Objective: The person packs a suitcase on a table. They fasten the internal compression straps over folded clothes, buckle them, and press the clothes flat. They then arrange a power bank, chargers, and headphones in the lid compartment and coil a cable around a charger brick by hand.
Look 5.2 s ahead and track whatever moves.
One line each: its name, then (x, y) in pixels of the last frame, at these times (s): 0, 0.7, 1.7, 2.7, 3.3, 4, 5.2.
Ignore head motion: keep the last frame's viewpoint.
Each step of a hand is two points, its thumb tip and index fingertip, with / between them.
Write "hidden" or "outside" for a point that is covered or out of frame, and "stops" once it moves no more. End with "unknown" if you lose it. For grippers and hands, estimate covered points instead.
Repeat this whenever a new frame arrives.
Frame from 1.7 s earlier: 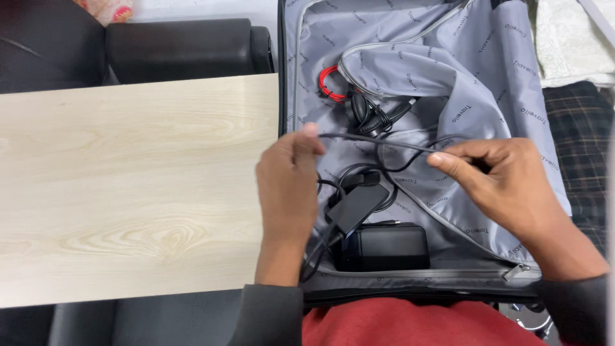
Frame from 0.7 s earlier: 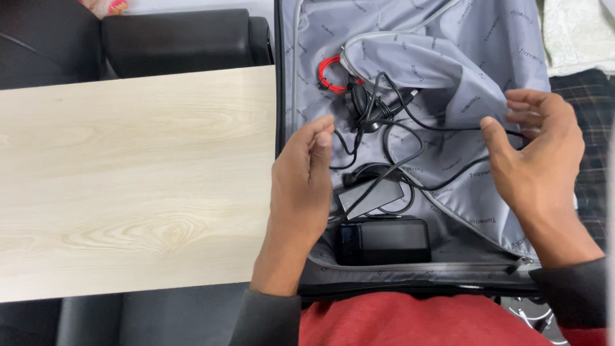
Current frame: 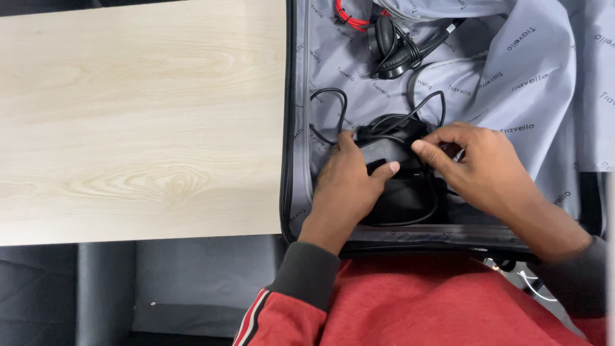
black charger brick with cable: (386, 156) (458, 103) (424, 83) (392, 161) (382, 108) (366, 207) (285, 68)
left hand: (396, 163)/(346, 128) (410, 74)/(386, 34) (426, 41)/(410, 54) (412, 148)/(381, 131) (346, 62)/(360, 92) (417, 217)/(384, 176) (248, 15)/(284, 41)
right hand: (417, 148)/(428, 148) (463, 108)/(437, 86) (466, 142)/(432, 156) (427, 151)/(421, 170) (435, 143)/(416, 181) (402, 178)/(403, 161) (437, 180)/(445, 200)

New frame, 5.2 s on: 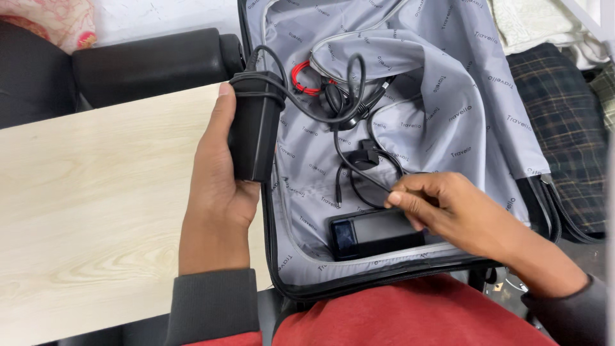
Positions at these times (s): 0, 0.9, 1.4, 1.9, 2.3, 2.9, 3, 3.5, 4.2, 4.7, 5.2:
black charger brick with cable: (256, 127) (356, 188) (335, 172) (315, 157) (272, 131) (348, 215) (353, 257) (366, 215) (329, 175) (343, 223) (348, 196)
left hand: (225, 93)/(255, 106) (378, 200)/(348, 179) (333, 127)/(331, 146) (283, 112)/(312, 124) (223, 112)/(266, 98) (354, 170)/(363, 189) (375, 209)/(377, 213) (401, 212)/(359, 201) (314, 125)/(331, 145) (372, 200)/(367, 198) (377, 205)/(354, 181)
right hand: (392, 199)/(403, 215) (365, 166)/(357, 161) (376, 155)/(356, 176) (362, 190)/(353, 174) (381, 207)/(380, 205) (412, 149)/(419, 160) (413, 148)/(420, 157) (376, 187)/(362, 167) (372, 200)/(374, 213) (381, 222)/(393, 225) (369, 171)/(356, 173)

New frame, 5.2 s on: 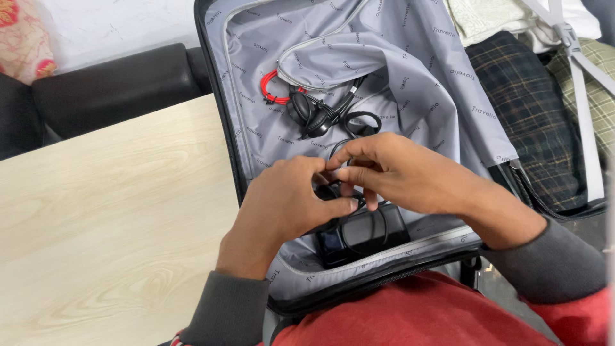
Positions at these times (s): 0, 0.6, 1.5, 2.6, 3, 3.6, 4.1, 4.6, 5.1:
black charger brick with cable: (325, 200) (327, 199) (336, 236) (277, 178) (289, 210) (317, 219) (339, 216) (295, 202) (324, 200)
left hand: (353, 206)/(330, 184) (338, 169)/(324, 166) (371, 235)/(354, 214) (247, 138)/(278, 141) (253, 171)/(302, 148) (345, 191)/(341, 186) (366, 221)/(336, 205) (301, 158)/(307, 141) (313, 141)/(338, 149)
right hand: (341, 173)/(330, 176) (364, 191)/(401, 211) (371, 210)/(360, 204) (387, 177)/(379, 172) (380, 193)/(387, 199) (373, 222)/(335, 147) (341, 192)/(313, 170) (347, 181)/(335, 199) (374, 205)/(372, 230)

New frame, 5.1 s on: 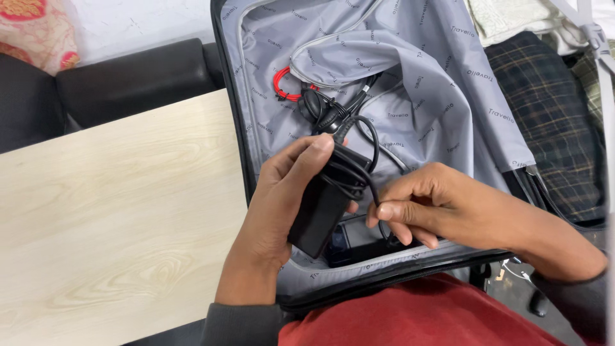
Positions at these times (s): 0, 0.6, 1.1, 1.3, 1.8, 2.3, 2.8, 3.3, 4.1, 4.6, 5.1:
black charger brick with cable: (329, 200) (331, 250) (341, 211) (318, 213) (322, 190) (363, 232) (361, 237) (360, 238) (343, 228) (321, 232) (340, 216)
left hand: (319, 140)/(345, 149) (372, 227)/(366, 227) (366, 218)/(329, 192) (345, 192)/(317, 185) (315, 144)/(333, 150) (391, 236)/(368, 190) (378, 236)/(345, 209) (381, 235)/(343, 201) (368, 230)/(332, 195) (336, 193)/(321, 205) (366, 210)/(341, 195)
right hand: (379, 206)/(376, 232) (386, 235)/(401, 211) (355, 209)/(340, 190) (377, 206)/(374, 181) (372, 217)/(366, 242) (380, 192)/(377, 188) (366, 207)/(360, 199) (367, 217)/(356, 205) (528, 60)/(523, 83) (429, 147)/(412, 144) (364, 182)/(348, 151)

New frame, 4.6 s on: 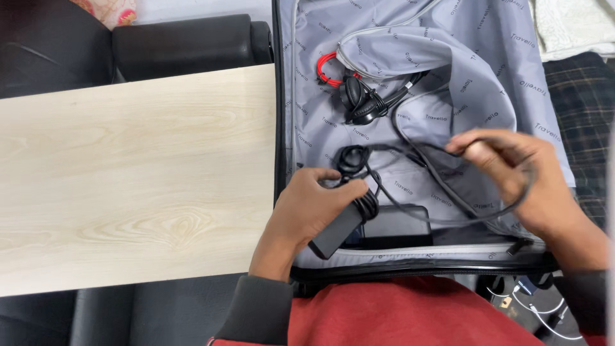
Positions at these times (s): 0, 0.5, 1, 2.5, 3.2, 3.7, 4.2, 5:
black charger brick with cable: (342, 223) (364, 210) (363, 188) (371, 222) (371, 214) (367, 201) (354, 183) (356, 186)
left hand: (365, 186)/(346, 197) (392, 208)/(367, 190) (389, 186)/(365, 174) (381, 183)/(379, 178) (386, 193)/(380, 189) (364, 165)/(360, 166) (321, 139)/(361, 163) (325, 147)/(360, 174)
right hand: (468, 153)/(450, 148) (395, 179)/(383, 146) (389, 179)/(389, 167) (412, 164)/(400, 136) (418, 172)/(417, 156) (393, 202)/(393, 181) (383, 191)/(381, 201) (371, 185)/(383, 181)

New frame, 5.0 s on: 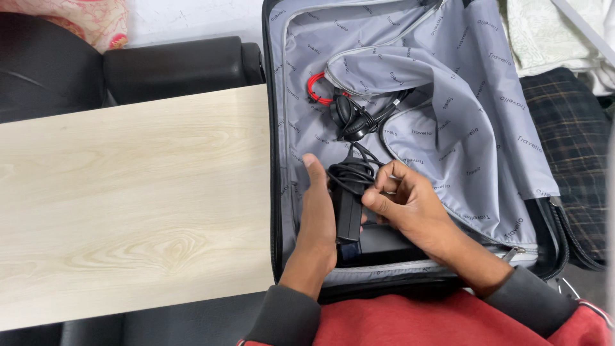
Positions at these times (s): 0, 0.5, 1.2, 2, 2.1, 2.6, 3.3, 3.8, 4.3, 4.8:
black charger brick with cable: (351, 198) (355, 188) (350, 197) (363, 170) (359, 171) (351, 190) (363, 182) (347, 191) (342, 188) (365, 194)
left hand: (319, 161)/(354, 187) (344, 170)/(362, 180) (324, 168)/(362, 187) (355, 154)/(350, 169) (338, 149)/(343, 169) (348, 192)/(366, 202) (350, 168)/(352, 178) (315, 156)/(357, 193) (322, 164)/(362, 187) (340, 157)/(372, 192)
right hand: (365, 197)/(377, 193) (385, 187)/(380, 188) (379, 200)/(376, 204) (372, 170)/(381, 154) (372, 177)/(373, 160) (369, 200)/(360, 174) (375, 180)/(367, 172) (377, 183)/(371, 178) (370, 186)/(374, 184) (386, 201)/(378, 189)

